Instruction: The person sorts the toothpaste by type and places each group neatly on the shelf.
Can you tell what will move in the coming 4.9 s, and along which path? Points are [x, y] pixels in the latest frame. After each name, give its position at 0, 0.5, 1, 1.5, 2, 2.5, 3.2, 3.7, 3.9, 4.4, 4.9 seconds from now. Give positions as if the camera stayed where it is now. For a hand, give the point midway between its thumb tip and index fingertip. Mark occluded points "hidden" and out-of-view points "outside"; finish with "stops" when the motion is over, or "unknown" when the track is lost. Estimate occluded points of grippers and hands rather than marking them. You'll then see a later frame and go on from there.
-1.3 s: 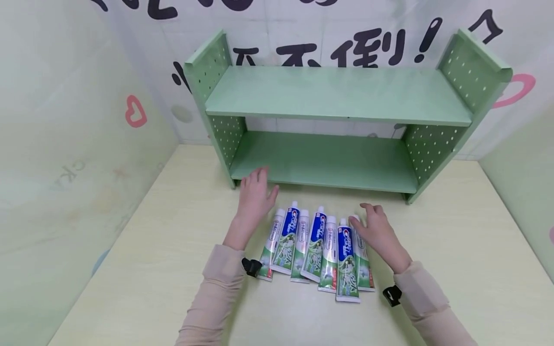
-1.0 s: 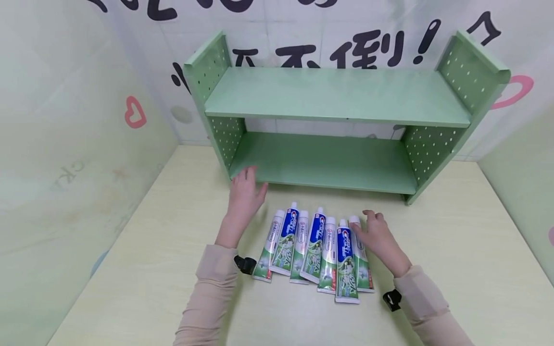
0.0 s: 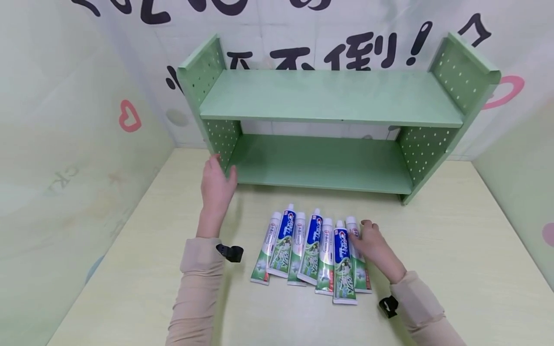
slim white and green toothpaste tube: [358, 258] [358, 258] [358, 258] [359, 258] [359, 259] [359, 255] [366, 231] [368, 215] [369, 208] [370, 193] [371, 182]
left hand: [218, 161] [207, 156] [207, 150] [209, 151] [210, 155] stops
right hand: [347, 228] [346, 232] [343, 238] [344, 243] [345, 245] [347, 240] [353, 219] [354, 205] [356, 199] [358, 184] [356, 176]

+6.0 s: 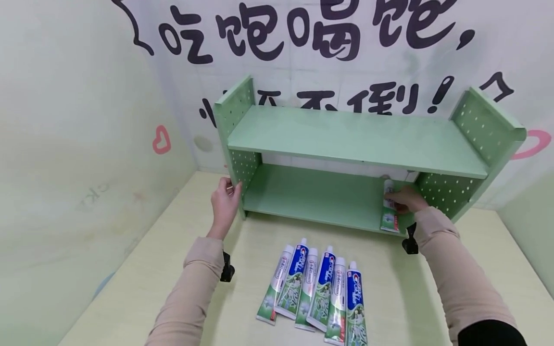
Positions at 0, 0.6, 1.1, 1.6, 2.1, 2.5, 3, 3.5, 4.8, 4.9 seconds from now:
right hand: [377, 198] [379, 193] [378, 196] [376, 204] [370, 216] [365, 224] [354, 245] [350, 258] [343, 282] [343, 282]

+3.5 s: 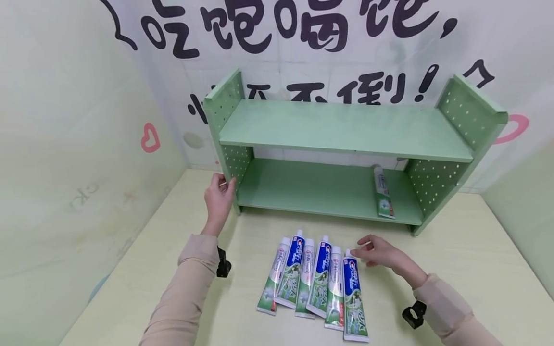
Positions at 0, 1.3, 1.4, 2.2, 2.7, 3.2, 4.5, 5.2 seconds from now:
blue and green Crest toothpaste tube: [354, 297] [354, 297] [354, 297] [359, 288] [366, 270] [376, 255] [405, 219] [416, 189]
right hand: [345, 248] [339, 272] [339, 271] [344, 263] [351, 246] [359, 232] [386, 192] [397, 162]

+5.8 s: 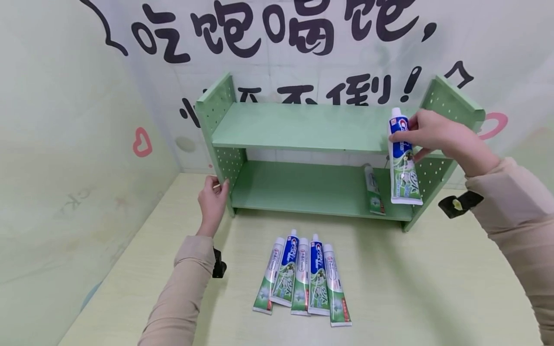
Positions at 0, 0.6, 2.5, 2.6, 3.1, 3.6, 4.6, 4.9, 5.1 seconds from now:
blue and green Crest toothpaste tube: [403, 158] [401, 132] [398, 127] stops
right hand: [383, 139] [383, 116] [384, 111] [383, 106] [371, 106] [365, 118] [352, 178] [349, 193] [345, 201]

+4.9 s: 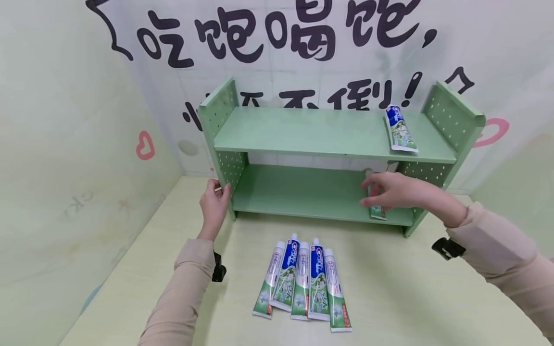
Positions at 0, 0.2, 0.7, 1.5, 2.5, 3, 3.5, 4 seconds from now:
slim white and green toothpaste tube: [335, 291] [335, 291] [335, 291] [335, 291] [336, 290] [336, 290] [335, 291] [338, 274]
right hand: [350, 197] [345, 204] [333, 229] [328, 260] [320, 269] [322, 270] [323, 271] [325, 255]

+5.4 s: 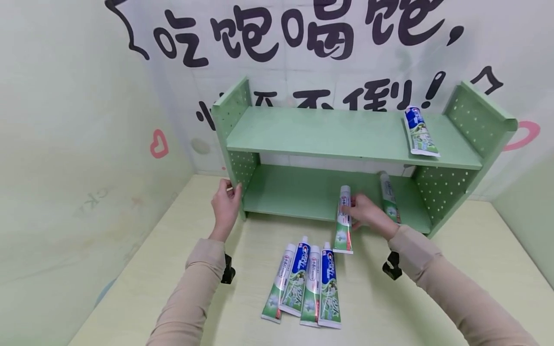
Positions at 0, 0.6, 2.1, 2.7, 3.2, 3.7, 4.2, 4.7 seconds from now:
slim white and green toothpaste tube: [344, 220] [345, 204] [345, 196] stops
right hand: [333, 208] [334, 193] [334, 189] [335, 191] [335, 197] [335, 212] [329, 234] [323, 258]

